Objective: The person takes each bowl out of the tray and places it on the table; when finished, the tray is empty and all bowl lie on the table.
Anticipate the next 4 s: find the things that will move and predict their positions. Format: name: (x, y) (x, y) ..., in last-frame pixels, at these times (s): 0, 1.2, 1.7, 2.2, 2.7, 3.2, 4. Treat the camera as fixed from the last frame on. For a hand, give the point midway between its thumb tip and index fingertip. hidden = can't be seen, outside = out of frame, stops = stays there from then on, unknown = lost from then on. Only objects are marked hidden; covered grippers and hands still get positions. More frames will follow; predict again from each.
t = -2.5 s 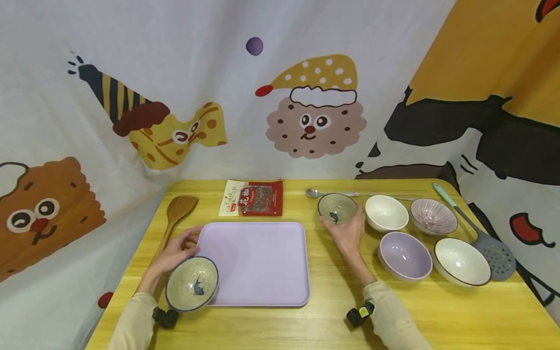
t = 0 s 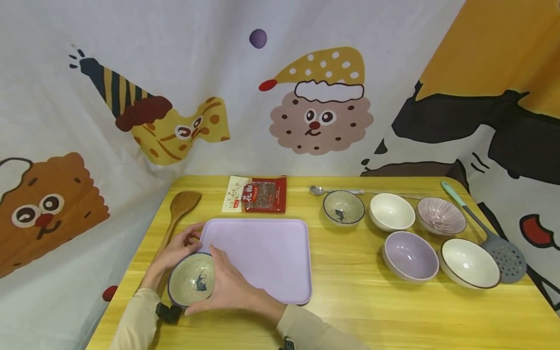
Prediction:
beige bowl with blue rim and fish pattern: (193, 280) (204, 268) (225, 261) (256, 256) (290, 252) (326, 247) (353, 250)
right hand: (198, 276) (207, 270) (229, 263) (260, 258) (294, 253) (329, 250) (356, 255)

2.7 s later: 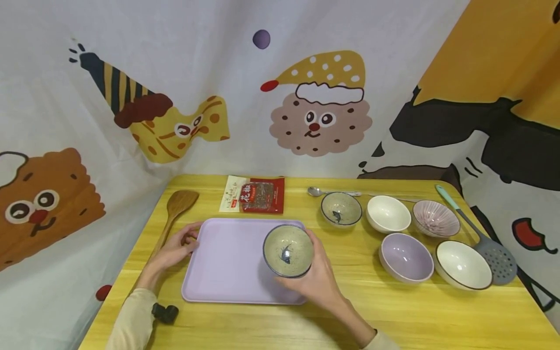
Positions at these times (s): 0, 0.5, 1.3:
beige bowl with blue rim and fish pattern: (288, 252) (323, 247) (350, 251)
right hand: (292, 254) (327, 251) (354, 256)

